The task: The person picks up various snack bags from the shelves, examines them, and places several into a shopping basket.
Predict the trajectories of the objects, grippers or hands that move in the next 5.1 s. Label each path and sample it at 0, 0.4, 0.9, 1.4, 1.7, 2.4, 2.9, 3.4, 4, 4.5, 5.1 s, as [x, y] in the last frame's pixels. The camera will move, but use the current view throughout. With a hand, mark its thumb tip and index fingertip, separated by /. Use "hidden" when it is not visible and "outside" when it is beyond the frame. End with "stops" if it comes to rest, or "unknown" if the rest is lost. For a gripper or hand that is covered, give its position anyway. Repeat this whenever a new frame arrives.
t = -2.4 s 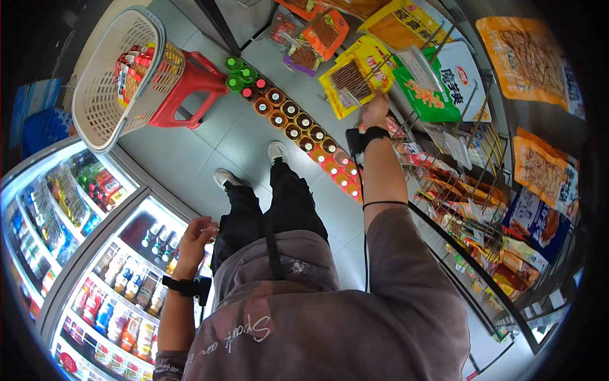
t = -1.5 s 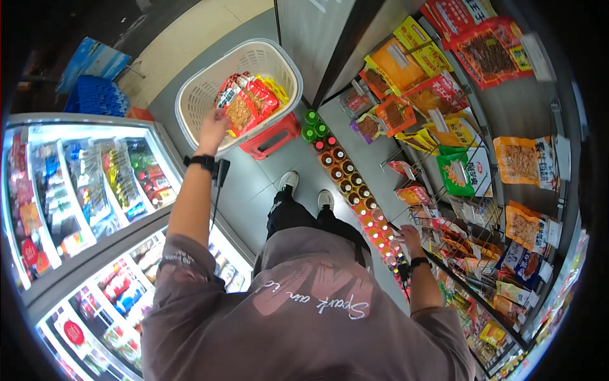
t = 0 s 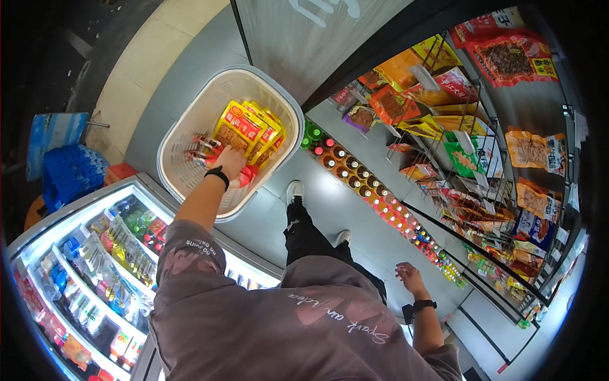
red and white snack bag: [217, 160] [222, 160] [246, 169] [429, 285] [465, 306] [460, 322] [447, 312] [449, 286] [429, 211] [427, 213] [439, 194]
red and white snack bag: hidden hidden hidden hidden hidden hidden [461, 357] [456, 331] [443, 279] [443, 276] [438, 273]
left hand: [238, 164]/[240, 162] [231, 160]/[233, 157] [180, 160]/[178, 138] [400, 290]/[396, 268] [438, 343]/[450, 307] [446, 324]/[452, 304] [431, 313]/[434, 294] [405, 288]/[407, 274] [388, 280]/[379, 265] [386, 279]/[377, 265] [382, 281]/[372, 269]
right hand: [400, 269]/[398, 267] [401, 267]/[400, 265] [395, 253]/[393, 236] [450, 292]/[440, 271] [463, 298]/[471, 285] [491, 303]/[488, 295] [437, 312]/[446, 297] [445, 288]/[449, 278] [423, 217]/[424, 212] [422, 218]/[423, 212] [432, 198]/[433, 196]

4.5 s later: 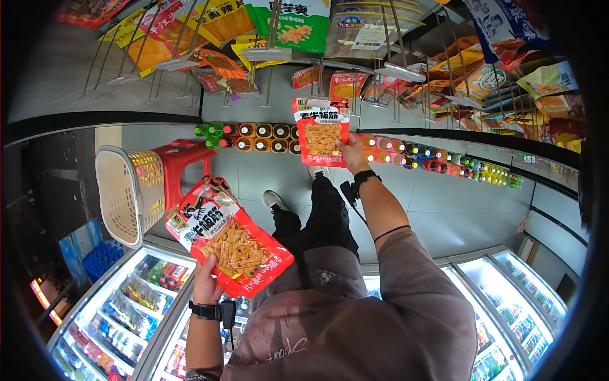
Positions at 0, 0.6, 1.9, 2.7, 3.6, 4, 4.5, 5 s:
red and white snack bag: [322, 131] [315, 99] [314, 65] [314, 65] hidden hidden hidden hidden
red and white snack bag: [230, 240] [228, 235] [273, 226] [317, 127] [314, 91] [301, 72] stops
red and white snack bag: hidden hidden [234, 226] [240, 224] [241, 220] [241, 218] [266, 197] [324, 128]
left hand: [212, 256]/[212, 240] [213, 259]/[214, 245] [237, 233]/[237, 217] [233, 242]/[231, 229] unknown
right hand: [336, 140]/[335, 132] [328, 108]/[330, 104] [316, 198]/[317, 193] [335, 133]/[335, 127] [333, 98]/[333, 95] [312, 136]/[309, 132] [290, 204]/[287, 192] [338, 139]/[338, 134]

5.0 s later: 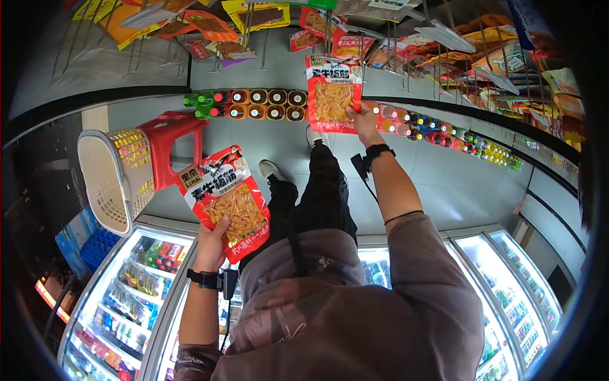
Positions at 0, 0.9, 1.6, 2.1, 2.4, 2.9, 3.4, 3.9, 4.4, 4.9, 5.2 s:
red and white snack bag: [334, 94] [320, 73] [320, 23] [320, 23] [320, 23] hidden hidden hidden hidden hidden hidden
red and white snack bag: [227, 205] [230, 203] [249, 188] [332, 90] [324, 88] [318, 73] hidden hidden hidden hidden hidden
yellow snack bag with red label: hidden hidden hidden hidden hidden hidden hidden [101, 188] [134, 160] stops
left hand: [226, 216]/[224, 203] [228, 214]/[225, 202] [241, 203]/[241, 190] [232, 217]/[234, 207] [235, 219]/[238, 212] [235, 220]/[238, 214] [226, 230]/[229, 221] [90, 205]/[91, 199] [131, 174]/[121, 166] [125, 169]/[119, 159] [124, 170]/[127, 161]
right hand: [346, 107]/[346, 101] [332, 92]/[331, 86] [270, 185]/[261, 166] [343, 96]/[344, 89] [337, 96]/[336, 90] [333, 73]/[334, 68] [333, 118]/[335, 123] [367, 134]/[366, 133] [321, 227]/[326, 226] [284, 213]/[298, 210] [284, 217]/[296, 215]

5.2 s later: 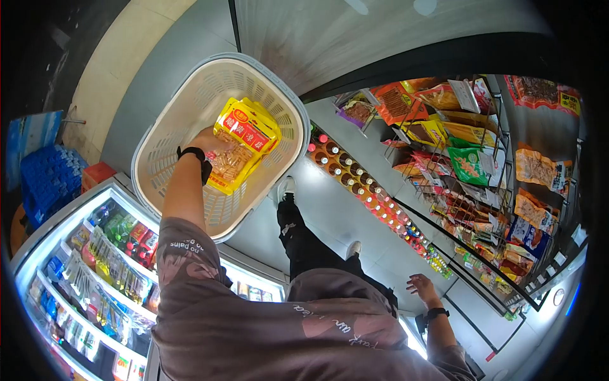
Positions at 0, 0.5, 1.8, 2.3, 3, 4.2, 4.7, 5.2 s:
yellow snack bag with red label: [238, 143] [238, 146] [426, 261] [438, 264] [418, 213] [422, 182] hidden hidden
yellow snack bag with red label: hidden hidden [504, 303] [481, 292] [451, 273] [427, 247] [434, 247] [466, 255]
left hand: [232, 150]/[226, 135] [229, 145]/[219, 132] [435, 274]/[438, 251] [428, 264]/[430, 250] [429, 273]/[422, 258] [407, 252]/[398, 237] [410, 250]/[402, 236] [432, 244]/[426, 231]
right hand: [413, 279]/[410, 278] [407, 282]/[404, 280] [436, 279]/[440, 267] [448, 283]/[453, 274] [424, 225]/[425, 220] [429, 193]/[428, 192] [425, 209]/[414, 207] [429, 246]/[429, 240]

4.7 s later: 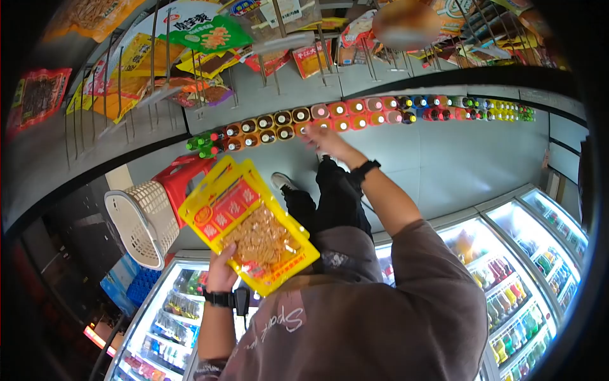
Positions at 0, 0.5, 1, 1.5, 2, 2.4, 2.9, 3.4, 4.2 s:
yellow snack bag with red label: [252, 230] [284, 228] [296, 206] [331, 118] [329, 106] [330, 102] [324, 65] [330, 41] [330, 41]
yellow snack bag with red label: hidden hidden [234, 180] [245, 212] [254, 216] [254, 218] [255, 221] [274, 204] [327, 107]
yellow snack bag with red label: hidden hidden [207, 183] [200, 198] [208, 203] [208, 203] [207, 207] [222, 188] [244, 209]
left hand: [234, 247]/[231, 230] [249, 226]/[250, 205] [248, 212]/[246, 194] [229, 223]/[226, 214] [237, 227]/[234, 217] [237, 228]/[235, 217] [238, 230]/[236, 221] [258, 215]/[254, 203] [242, 223]/[238, 214]
right hand: [306, 128]/[303, 134] [304, 201]/[303, 188] [316, 180]/[310, 171] [346, 116]/[345, 109] [346, 105]/[345, 98] [346, 102]/[346, 96] [339, 66]/[341, 62] [292, 192]/[288, 176] [342, 102]/[344, 95]

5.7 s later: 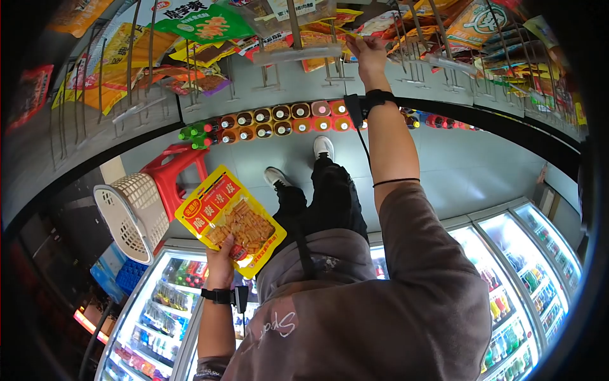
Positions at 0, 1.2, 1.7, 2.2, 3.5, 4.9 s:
yellow snack bag with red label: [231, 221] [332, 121] [328, 117] [331, 110] [330, 38] [274, 58]
left hand: [230, 237]/[226, 227] [241, 233]/[241, 223] [242, 239]/[246, 231] [244, 240]/[247, 233] [240, 263]/[240, 256] [143, 257]/[151, 254]
right hand: [356, 38]/[361, 38] [344, 127]/[347, 117] [343, 122]/[343, 111] [344, 113]/[347, 104] [315, 43]/[319, 31] [338, 251]/[342, 249]

